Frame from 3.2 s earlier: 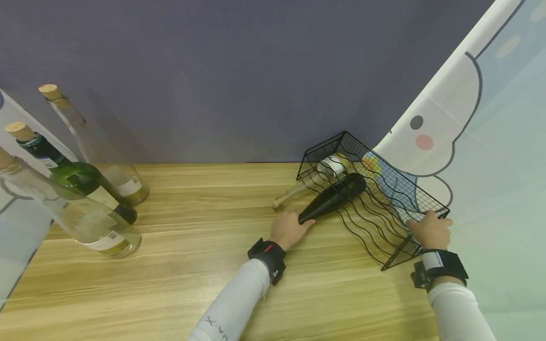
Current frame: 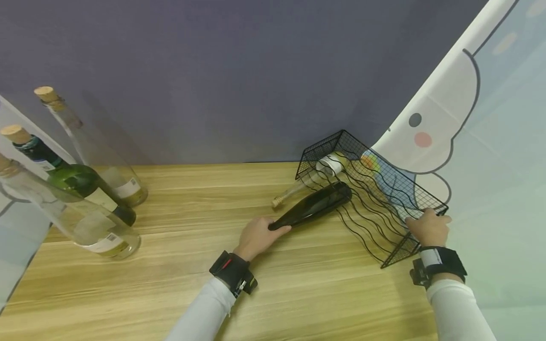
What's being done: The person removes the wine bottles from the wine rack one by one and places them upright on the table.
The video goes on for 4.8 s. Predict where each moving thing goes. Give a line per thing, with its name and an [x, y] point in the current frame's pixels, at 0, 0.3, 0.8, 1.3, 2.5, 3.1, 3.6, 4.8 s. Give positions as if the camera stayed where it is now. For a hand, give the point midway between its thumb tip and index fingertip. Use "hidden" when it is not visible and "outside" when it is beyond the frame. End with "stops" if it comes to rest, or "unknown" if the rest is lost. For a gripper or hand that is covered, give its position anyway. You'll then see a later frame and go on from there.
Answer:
tall dark green wine bottle: [312, 206] [309, 206] [307, 207] [302, 209] [292, 211] [290, 209] [285, 201] [258, 184]
left hand: [281, 237] [278, 237] [274, 238] [267, 240] [255, 239] [250, 233] [245, 235] [219, 223]

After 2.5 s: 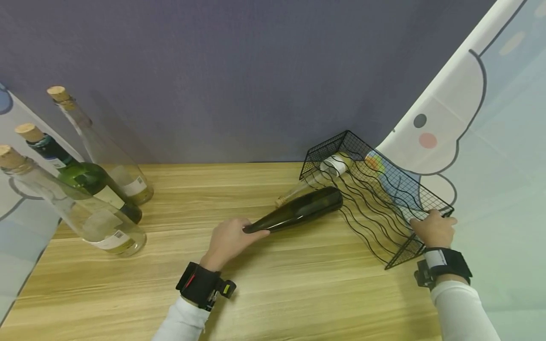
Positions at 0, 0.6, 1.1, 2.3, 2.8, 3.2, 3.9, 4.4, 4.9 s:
tall dark green wine bottle: [296, 210] [294, 208] [290, 201] [263, 183] [250, 179] [240, 181] [234, 187] stops
left hand: [259, 238] [255, 232] [249, 233] [224, 221] [216, 216] [211, 214] [209, 218] stops

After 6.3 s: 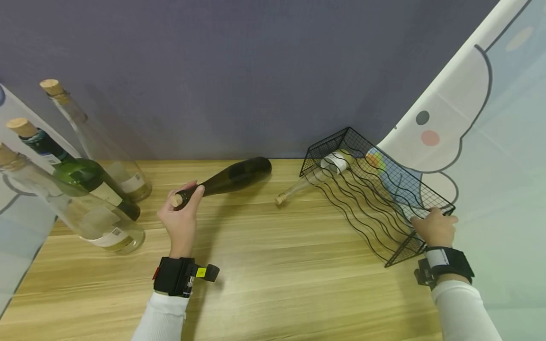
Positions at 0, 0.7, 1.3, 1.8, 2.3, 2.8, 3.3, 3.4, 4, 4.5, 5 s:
tall dark green wine bottle: [230, 178] [228, 182] [229, 182] [225, 178] [229, 182] [237, 184] [234, 184] [235, 184] [230, 182] [230, 188] [231, 194]
left hand: [193, 187] [183, 190] [193, 196] [206, 192] [234, 197] [248, 201] [244, 205] [244, 201] [242, 187] [236, 176] [238, 175]

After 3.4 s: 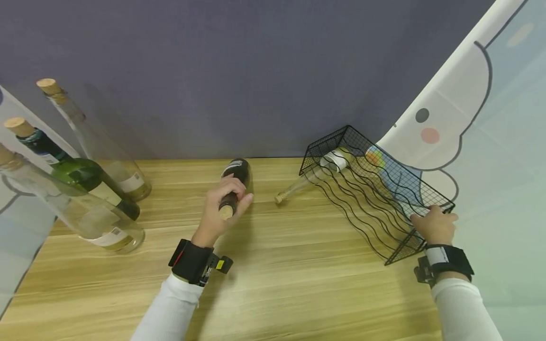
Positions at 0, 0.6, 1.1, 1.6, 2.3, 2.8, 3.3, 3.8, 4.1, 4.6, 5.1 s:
tall dark green wine bottle: [234, 183] [229, 180] [229, 187] [230, 193] [227, 203] [227, 202] [227, 200] [227, 200] [226, 200] [226, 199] [225, 195]
left hand: [243, 200] [241, 186] [235, 175] [237, 174] [233, 173] [236, 171] [233, 177] [231, 180] [230, 180] [229, 182] [227, 177]

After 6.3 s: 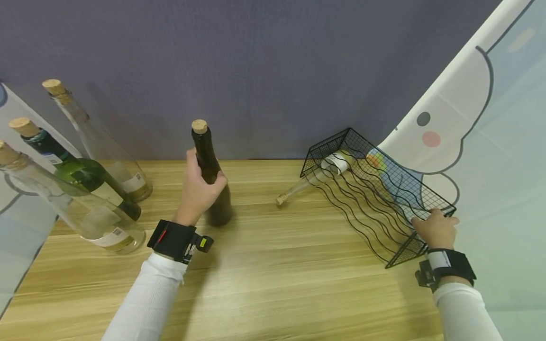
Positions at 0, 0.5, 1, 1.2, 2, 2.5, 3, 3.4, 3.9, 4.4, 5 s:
tall dark green wine bottle: [212, 181] [201, 174] [195, 171] [191, 169] [173, 163] [164, 159] [156, 158] [148, 155] [142, 153] stops
left hand: [209, 161] [195, 154] [189, 150] [184, 146] [160, 137] [148, 132] [138, 130] [126, 128] [119, 125] stops

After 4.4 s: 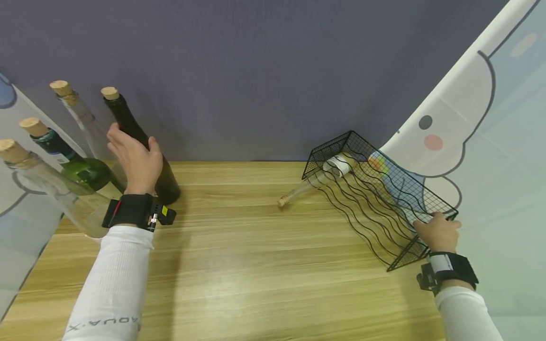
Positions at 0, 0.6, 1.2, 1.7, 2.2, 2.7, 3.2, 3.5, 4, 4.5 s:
left hand: [125, 125] [124, 123] [132, 103] [175, 99] [227, 134] [261, 160] [278, 174] [291, 187] [292, 200] [292, 200]

